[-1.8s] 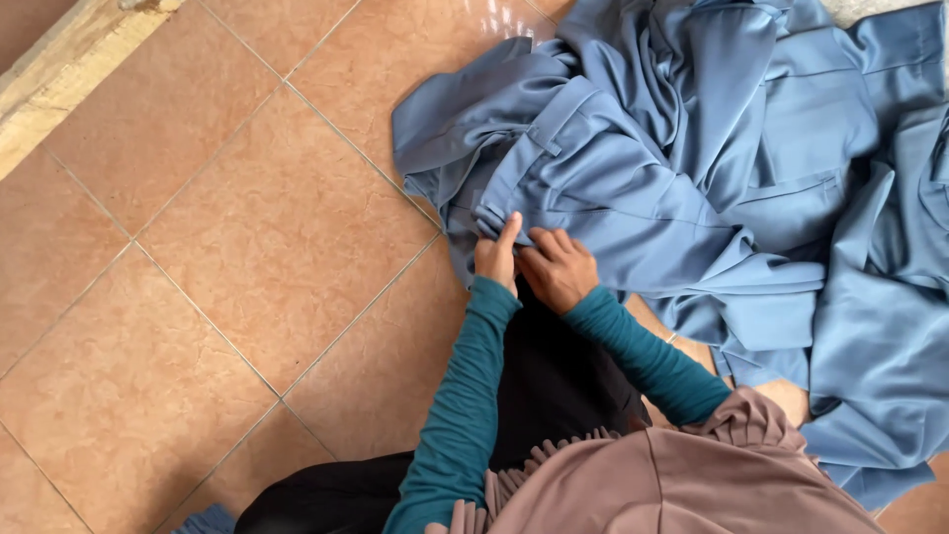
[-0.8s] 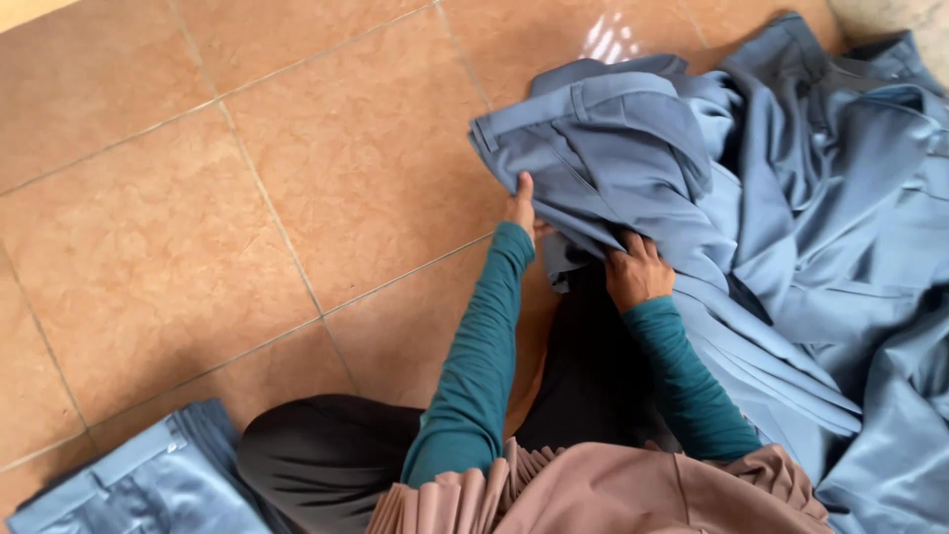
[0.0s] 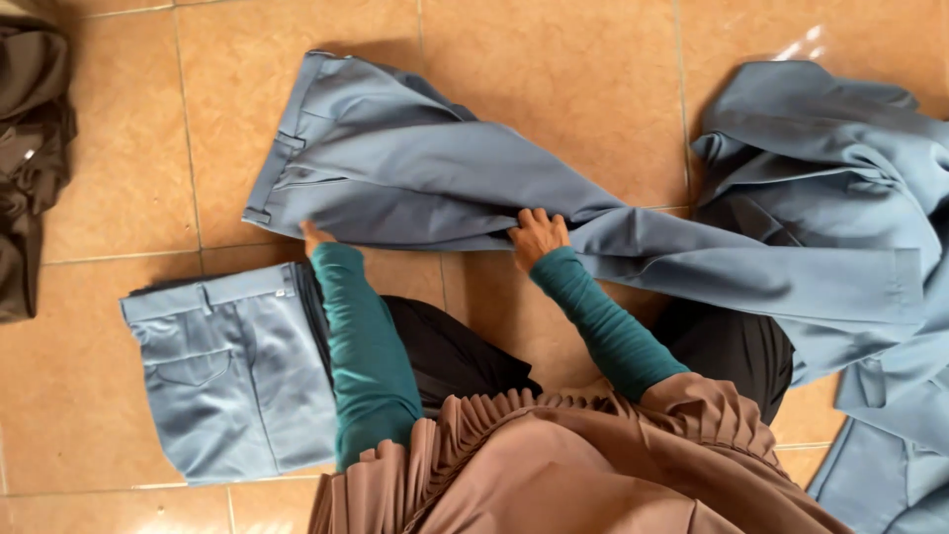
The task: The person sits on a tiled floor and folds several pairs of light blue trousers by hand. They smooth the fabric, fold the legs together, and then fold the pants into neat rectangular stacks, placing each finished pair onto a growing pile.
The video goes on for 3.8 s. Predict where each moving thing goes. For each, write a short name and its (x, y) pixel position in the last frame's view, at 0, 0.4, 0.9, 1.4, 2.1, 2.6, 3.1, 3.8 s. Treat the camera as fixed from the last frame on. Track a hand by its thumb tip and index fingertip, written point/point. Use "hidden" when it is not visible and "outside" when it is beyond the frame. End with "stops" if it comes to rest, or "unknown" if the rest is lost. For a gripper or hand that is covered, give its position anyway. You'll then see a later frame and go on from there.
light blue trousers: (497, 190) (504, 189) (460, 149) (424, 167) (426, 170) (443, 170) (447, 168) (454, 171)
left hand: (307, 213)/(317, 228) (470, 202)/(479, 222) (373, 115)/(402, 133) (252, 198)/(280, 208) (459, 236)/(447, 210) (441, 227)/(429, 197) (450, 237)/(444, 208) (484, 217)/(475, 193)
right hand: (518, 243)/(518, 241) (536, 254)/(546, 251) (634, 239)/(641, 229) (560, 272)/(550, 267) (582, 201)/(601, 193) (649, 221)/(652, 212) (619, 212)/(646, 184) (645, 223)/(659, 204)

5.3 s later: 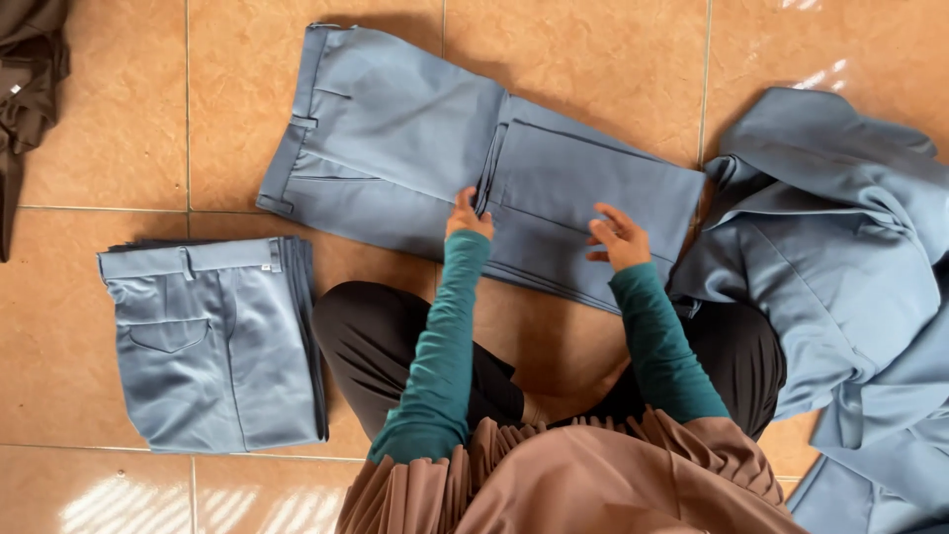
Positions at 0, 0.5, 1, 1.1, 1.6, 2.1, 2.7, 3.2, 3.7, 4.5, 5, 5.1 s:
light blue trousers: (477, 166) (485, 161) (482, 160) (482, 160) (475, 166) (519, 187) (530, 221) (546, 212) (562, 209) (548, 218) stops
left hand: (493, 212)/(476, 188) (544, 209)/(539, 176) (544, 206)/(539, 175) (543, 206)/(538, 175) (530, 225)/(519, 192) (554, 255)/(537, 223) (595, 344)/(583, 315) (610, 325)/(607, 318) (488, 241)/(475, 222) (518, 242)/(508, 210) (518, 235)/(512, 203) (518, 235)/(513, 202)
right hand: (592, 221)/(600, 204) (569, 200)/(581, 171) (583, 218)/(605, 191) (573, 240)/(591, 212) (662, 251)/(696, 230) (701, 281)/(734, 250) (583, 212)/(614, 175) (580, 261)/(596, 225) (599, 249)/(611, 206) (512, 231)/(516, 200) (647, 157)/(654, 130) (632, 154)/(637, 129)

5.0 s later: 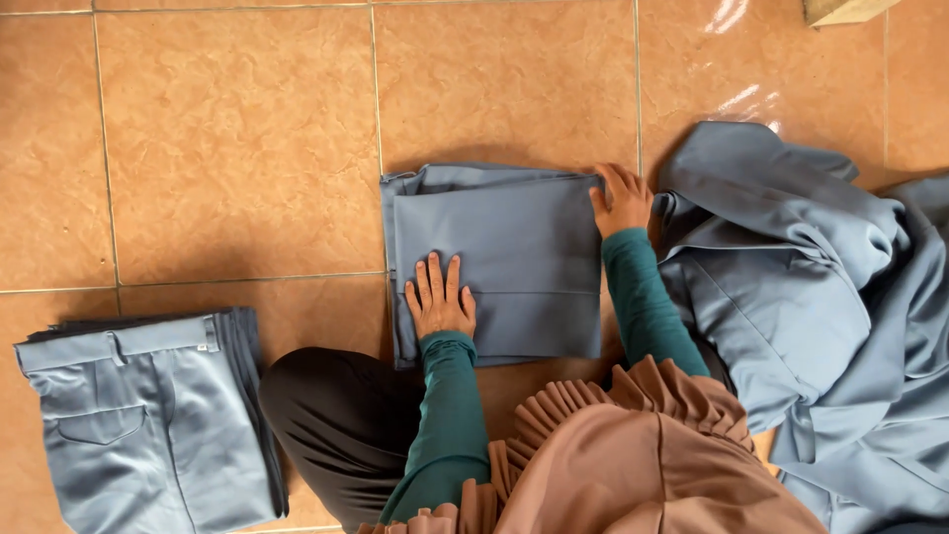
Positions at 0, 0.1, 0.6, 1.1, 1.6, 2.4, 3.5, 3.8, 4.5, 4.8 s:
light blue trousers: (497, 264) (499, 264) (500, 263) (500, 261) (500, 261) (504, 262) (447, 277) (499, 239) (497, 259) (497, 252)
left hand: (465, 287)/(456, 257) (466, 287)/(457, 256) (468, 287)/(459, 256) (469, 288)/(460, 257) (469, 287)/(461, 258) (437, 290)/(407, 272) (501, 318)/(452, 276) (526, 332)/(524, 361) (479, 351)/(506, 362) (547, 342)/(548, 320)
right hand: (590, 193)/(593, 167) (575, 191)/(576, 167) (564, 192)/(585, 188) (497, 234)/(501, 201) (557, 220)/(583, 188) (546, 306)/(565, 274) (524, 318)/(539, 286) (545, 302)/(556, 288) (574, 299)/(594, 278) (584, 247)/(595, 247)

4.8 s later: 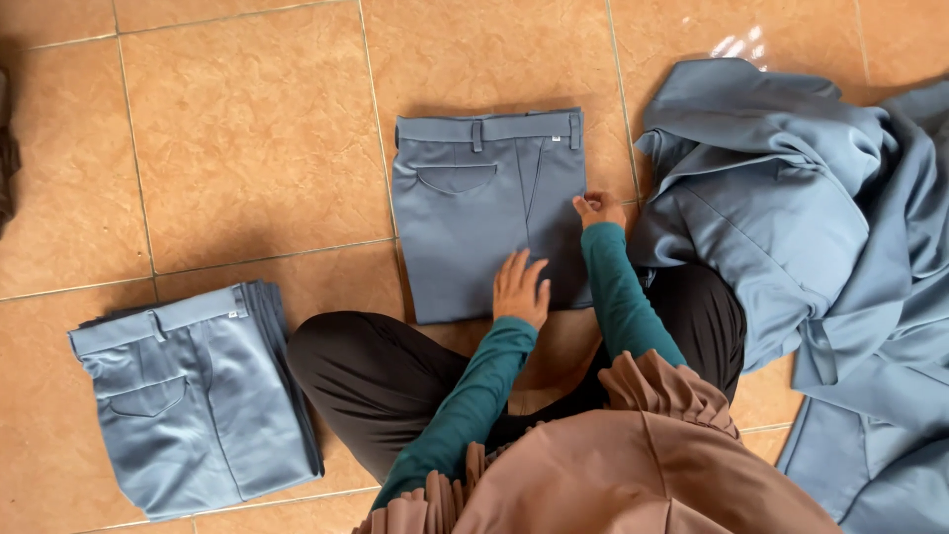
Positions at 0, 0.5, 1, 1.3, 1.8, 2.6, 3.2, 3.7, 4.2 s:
light blue trousers: (492, 212) (492, 200) (492, 200) (492, 200) (492, 200) (508, 212) (502, 213) (241, 321) (236, 392)
left hand: (545, 283)/(544, 261) (534, 226)/(522, 191) (434, 214)/(413, 190) (470, 189)/(444, 161) (504, 192)/(486, 162) (450, 228)/(409, 222) (439, 203)/(420, 201) (159, 327)/(146, 337) (175, 425)/(158, 436)
right hand: (575, 198)/(586, 199) (538, 192)/(552, 161) (532, 195)/(549, 166) (527, 184)/(549, 152) (518, 180)/(535, 148) (567, 221)/(591, 196) (534, 218)/(552, 193) (284, 346)/(296, 293) (296, 408)/(305, 356)

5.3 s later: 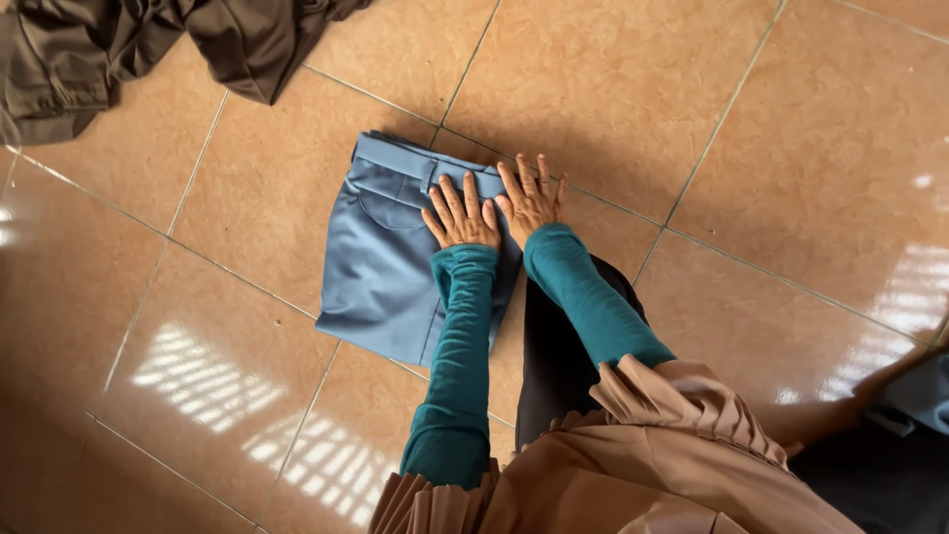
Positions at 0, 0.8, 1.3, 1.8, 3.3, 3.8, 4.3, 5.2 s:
left hand: (490, 203)/(468, 175) (629, 192)/(617, 153) (911, 346)/(924, 307) outside outside outside (926, 498)/(919, 496) outside
right hand: (499, 198)/(500, 164) (634, 194)/(654, 161) (927, 347)/outside outside outside outside outside outside

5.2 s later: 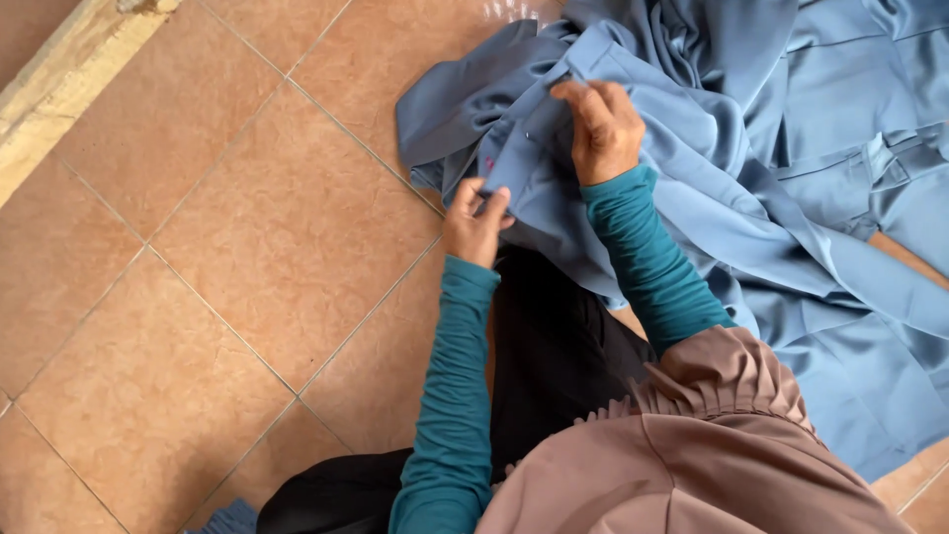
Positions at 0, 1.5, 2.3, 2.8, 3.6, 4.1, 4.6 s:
light blue trousers: (660, 200) (530, 204) (349, 285) (354, 299) (339, 312) (278, 343) (237, 386)
left hand: (502, 193)/(489, 186) (340, 242)/(348, 235) (213, 464)/(231, 469) (360, 378)/(344, 357) (342, 379)/(377, 394) (185, 420)/(225, 394) (177, 481)/(172, 502)
right hand: (568, 96)/(551, 95) (502, 258)/(504, 250) (342, 382)/(322, 372) (439, 323)/(426, 313) (461, 317)/(439, 307) (411, 354)/(385, 338) (393, 363)/(379, 346)

